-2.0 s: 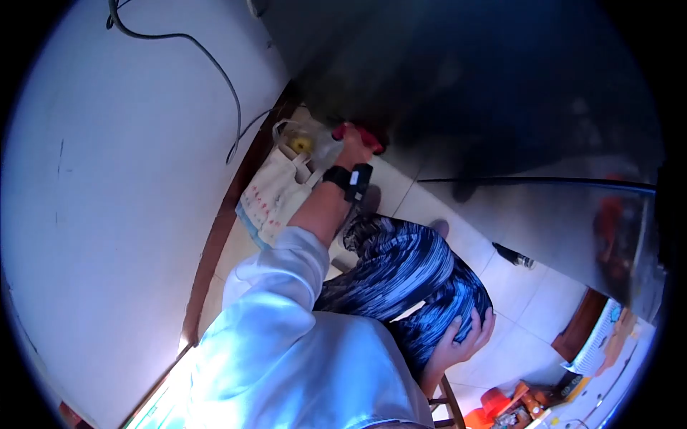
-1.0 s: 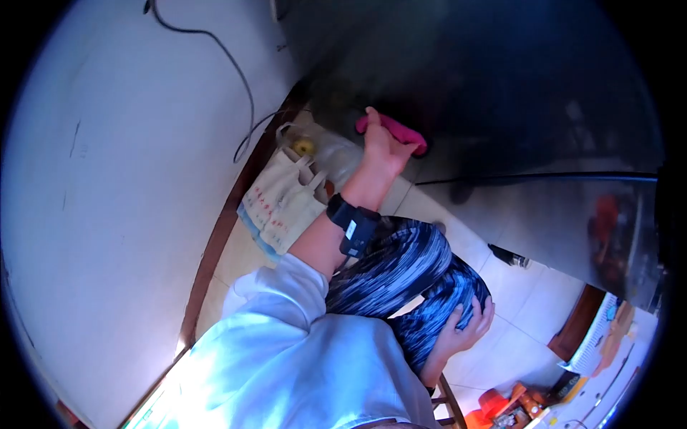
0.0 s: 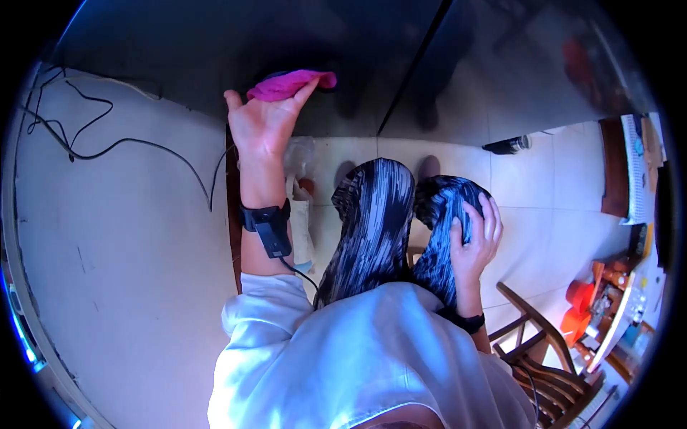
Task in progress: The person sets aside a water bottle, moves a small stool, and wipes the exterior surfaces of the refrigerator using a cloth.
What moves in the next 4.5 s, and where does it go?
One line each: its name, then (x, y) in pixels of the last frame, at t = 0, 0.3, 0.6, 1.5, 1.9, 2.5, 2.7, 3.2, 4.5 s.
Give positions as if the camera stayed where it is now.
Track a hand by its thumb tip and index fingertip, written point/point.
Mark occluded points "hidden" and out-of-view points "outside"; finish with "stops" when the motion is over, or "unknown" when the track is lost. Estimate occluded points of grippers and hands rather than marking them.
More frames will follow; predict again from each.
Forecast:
pink cloth with black trim: (288, 85) (323, 119) (335, 137) (369, 173) (341, 117) (376, 103) (372, 115) (322, 129) (349, 130)
left hand: (224, 88)/(280, 60) (279, 115)/(313, 107) (319, 124)/(328, 124) (355, 188)/(346, 179) (311, 160)/(305, 163) (306, 147)/(305, 150) (306, 150)/(302, 153) (339, 152)/(340, 151) (343, 96)/(354, 97)
right hand: (462, 220)/(468, 205) (461, 217)/(468, 203) (463, 218)/(470, 204) (378, 164)/(361, 161) (358, 108)/(344, 101) (398, 97)/(383, 89) (390, 107)/(376, 101) (355, 121)/(347, 119) (350, 109)/(343, 104)

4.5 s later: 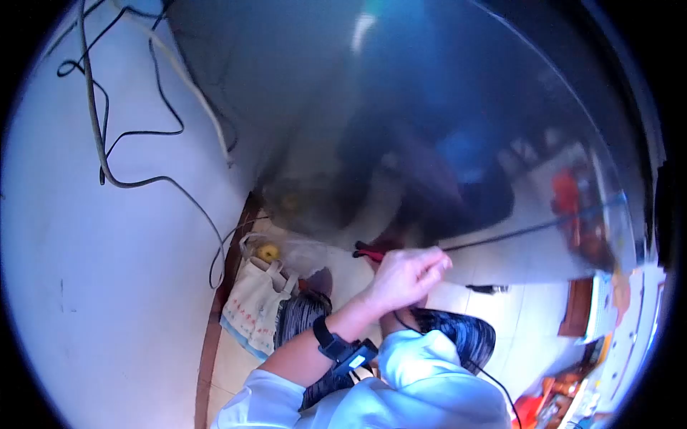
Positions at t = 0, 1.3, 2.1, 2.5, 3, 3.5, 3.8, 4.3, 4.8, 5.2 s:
pink cloth with black trim: (370, 253) (584, 269) (531, 276) (625, 280) (510, 283) (560, 279) (508, 280) (513, 281) (455, 281) (458, 272)
left hand: (444, 264)/(445, 263) (347, 339)/(350, 325) (348, 334)/(352, 322) (346, 331)/(347, 319) (347, 330)/(344, 315) (359, 333)/(351, 316) (362, 332)/(353, 316) (355, 329)/(346, 314) (349, 327)/(339, 312) (347, 327)/(343, 313)
right hand: (379, 235)/(373, 226) (565, 263)/(597, 262) (536, 273)/(535, 277) (636, 269)/(640, 269) (516, 284)/(512, 285) (560, 269)/(568, 278) (513, 282)/(509, 284) (517, 280)/(513, 284) (470, 285)/(462, 274) (469, 274)/(459, 267)

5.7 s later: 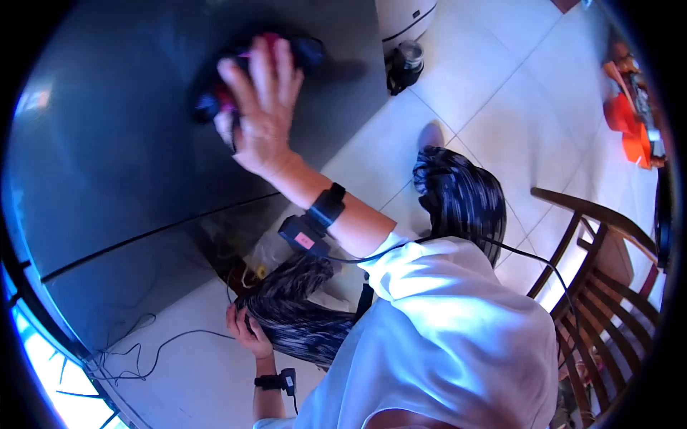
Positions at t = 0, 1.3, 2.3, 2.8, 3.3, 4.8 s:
pink cloth with black trim: (249, 73) (255, 163) (341, 138) (304, 154) (283, 164) (301, 169)
right hand: (217, 111)/(222, 64) (250, 167)/(270, 151) (344, 128)/(333, 130) (305, 147)/(305, 146) (278, 164)/(289, 152) (312, 155)/(304, 153)

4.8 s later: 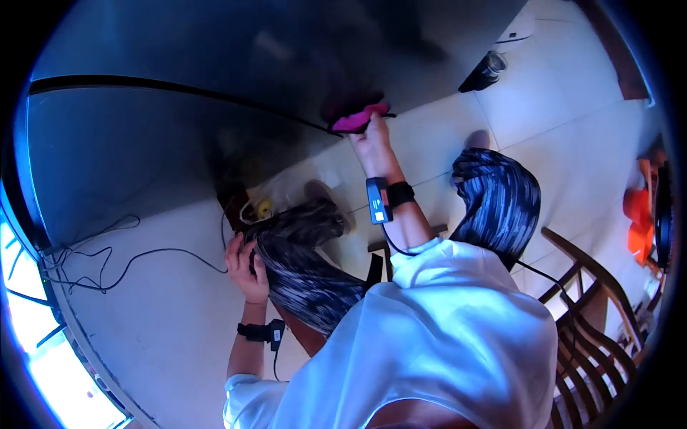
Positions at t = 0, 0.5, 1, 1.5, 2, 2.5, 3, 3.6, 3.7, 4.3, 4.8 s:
pink cloth with black trim: (359, 118) (328, 158) (303, 111) (290, 111) (327, 123) (307, 122) (390, 95) (391, 101) (392, 97) (390, 103) (369, 116)
right hand: (375, 109)/(367, 104) (334, 139)/(340, 133) (290, 104)/(314, 92) (288, 112)/(297, 94) (327, 115)/(333, 107) (296, 117)/(304, 110) (392, 85)/(401, 83) (394, 91)/(396, 89) (392, 89)/(397, 86) (387, 93)/(390, 91) (389, 106)/(368, 106)

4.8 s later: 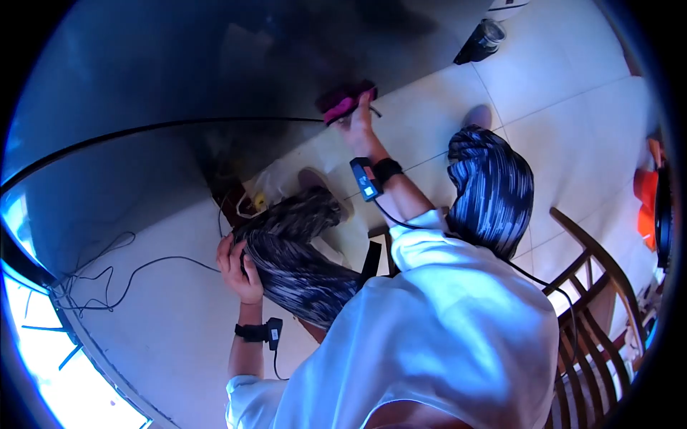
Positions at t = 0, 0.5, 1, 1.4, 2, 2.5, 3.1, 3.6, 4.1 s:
pink cloth with black trim: (348, 104) (355, 110) (442, 68) (352, 91) (241, 137) (308, 172) (314, 236) (270, 290) (277, 281)
left hand: (247, 255)/(244, 243) (250, 252)/(246, 240) (249, 251)/(244, 239) (248, 253)/(245, 241) (244, 261)/(240, 249) (245, 262)/(236, 251) (290, 260)/(290, 242) (244, 309)/(229, 259) (187, 268)/(206, 199)
right hand: (368, 91)/(345, 94) (376, 92)/(357, 84) (463, 63)/(444, 52) (367, 77)/(357, 81) (255, 163)/(224, 140) (319, 154)/(303, 154) (355, 212)/(365, 189) (308, 295)/(295, 245) (308, 285)/(301, 240)

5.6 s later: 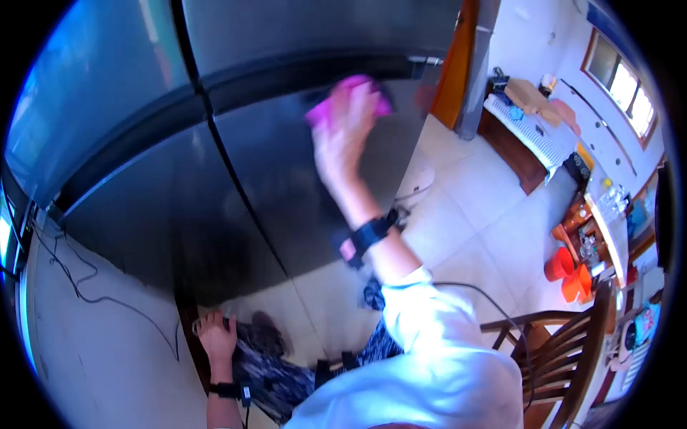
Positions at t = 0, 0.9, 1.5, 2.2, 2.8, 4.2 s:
pink cloth with black trim: (349, 102) (413, 85) (202, 126) (199, 125) (74, 206) (198, 231)
right hand: (316, 121)/(340, 87) (394, 95)/(408, 71) (201, 152)/(185, 117) (199, 149)/(178, 115) (78, 216)/(63, 201) (216, 231)/(187, 236)

